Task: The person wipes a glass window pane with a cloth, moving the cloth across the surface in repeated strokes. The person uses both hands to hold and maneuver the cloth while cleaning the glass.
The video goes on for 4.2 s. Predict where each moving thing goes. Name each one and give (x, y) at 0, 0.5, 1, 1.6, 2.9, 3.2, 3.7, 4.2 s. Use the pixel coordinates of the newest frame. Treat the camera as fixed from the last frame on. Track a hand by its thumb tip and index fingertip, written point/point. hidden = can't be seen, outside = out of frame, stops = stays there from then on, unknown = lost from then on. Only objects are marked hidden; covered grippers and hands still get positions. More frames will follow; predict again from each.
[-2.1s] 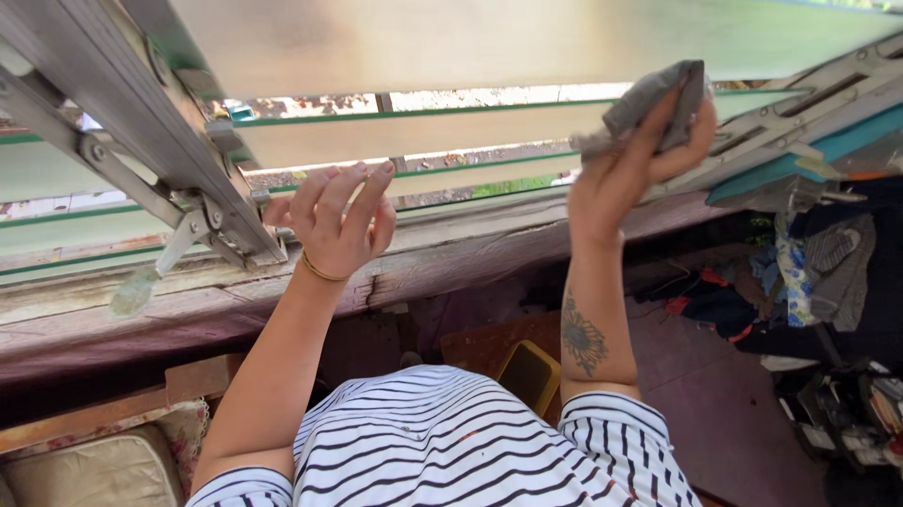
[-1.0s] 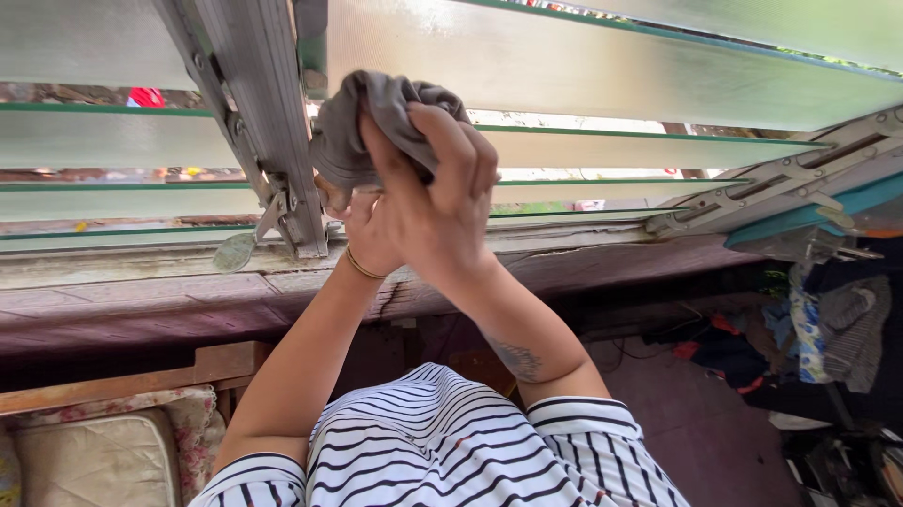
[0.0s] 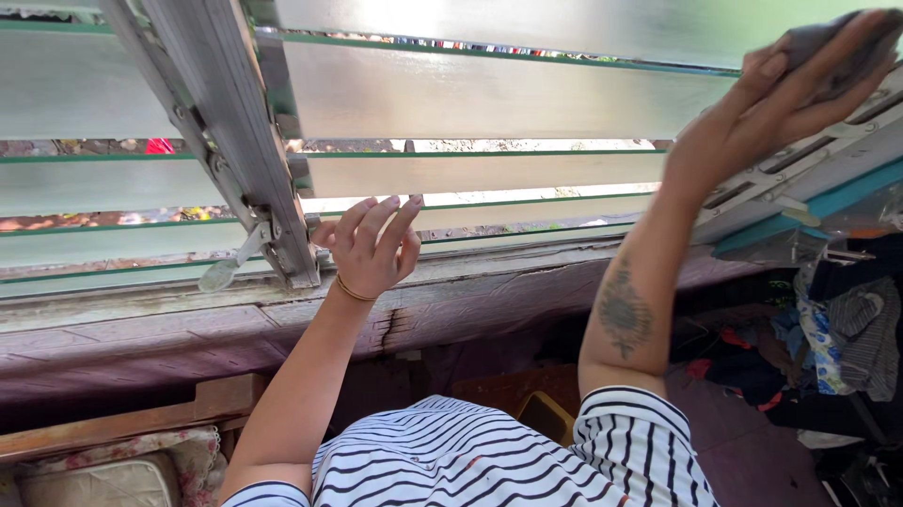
gray cleaning cloth: (832, 54) (544, 110) (473, 264) (415, 331) (439, 323) (440, 333) (405, 336) (423, 312)
left hand: (405, 224)/(417, 202) (402, 229)/(415, 206) (441, 316)/(423, 252) (385, 297)/(396, 301) (420, 325)/(418, 306) (406, 333)/(407, 316) (412, 335)/(418, 317) (380, 321)/(368, 294)
right hand: (801, 92)/(863, 54) (519, 145)/(508, 124) (483, 280)/(489, 254) (441, 332)/(430, 295) (463, 310)/(448, 308) (466, 317)/(452, 312) (441, 311)/(425, 311) (467, 294)/(454, 285)

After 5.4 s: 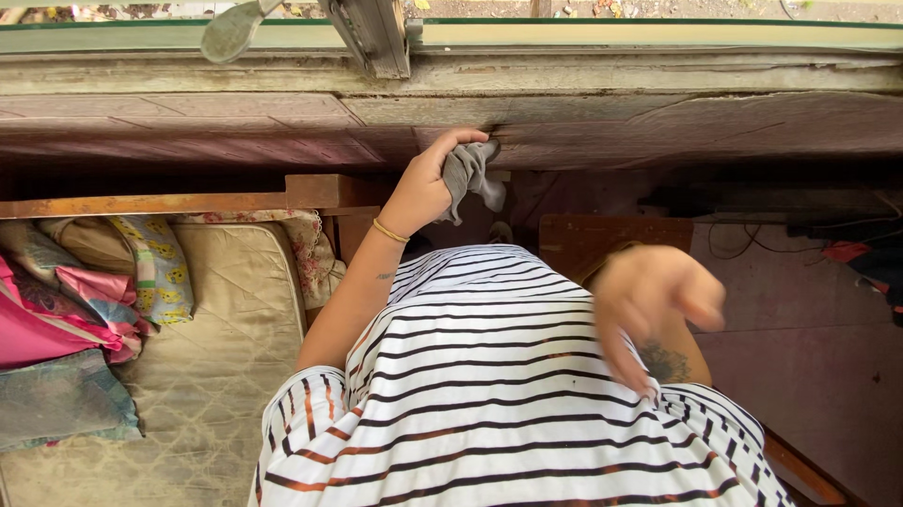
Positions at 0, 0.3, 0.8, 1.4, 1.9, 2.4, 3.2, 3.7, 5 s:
gray cleaning cloth: (470, 176) (463, 177) (476, 188) (475, 171) (500, 177) (485, 197) (526, 169) (488, 195) (571, 197)
left hand: (471, 164)/(484, 140) (467, 160)/(481, 139) (482, 175)/(495, 136) (446, 128)/(483, 92) (407, 134)/(430, 92) (481, 193)/(487, 121) (472, 155)/(491, 116) (478, 179)/(502, 129) (503, 145)/(494, 118)
right hand: (692, 332)/(634, 358) (596, 311)/(549, 249) (519, 218)/(531, 183) (502, 203)/(491, 176) (616, 177)/(597, 187) (531, 188)/(514, 192) (598, 189)/(599, 151) (525, 202)/(516, 171) (652, 173)/(650, 157)

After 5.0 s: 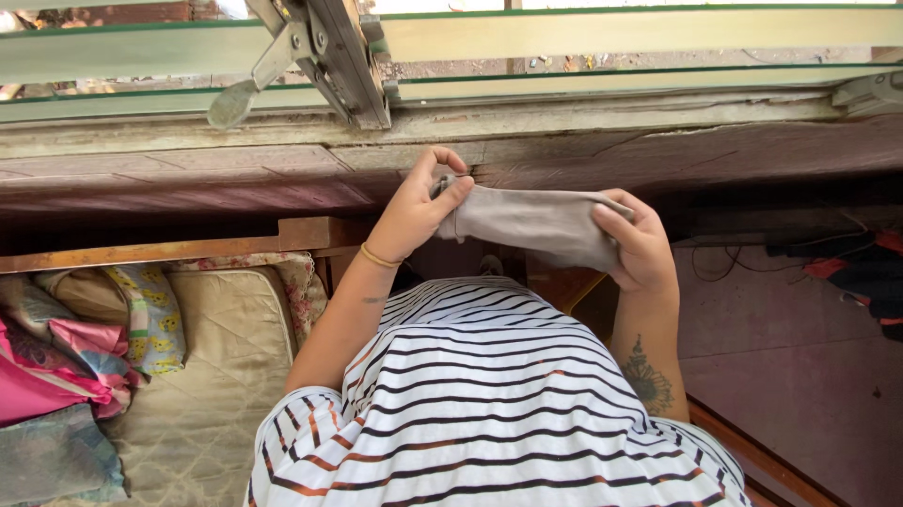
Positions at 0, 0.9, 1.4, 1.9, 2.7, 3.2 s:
gray cleaning cloth: (533, 223) (523, 220) (526, 219) (512, 196) (580, 18) (557, 30)
left hand: (465, 180)/(456, 157) (483, 222)/(485, 175) (465, 214)/(467, 193) (475, 174)/(473, 172) (416, 188)/(426, 167) (391, 157)/(394, 145)
right hand: (603, 195)/(601, 181) (571, 224)/(576, 211) (586, 206)/(594, 205) (582, 190)/(571, 184) (564, 65)/(584, 25) (550, 57)/(544, 33)

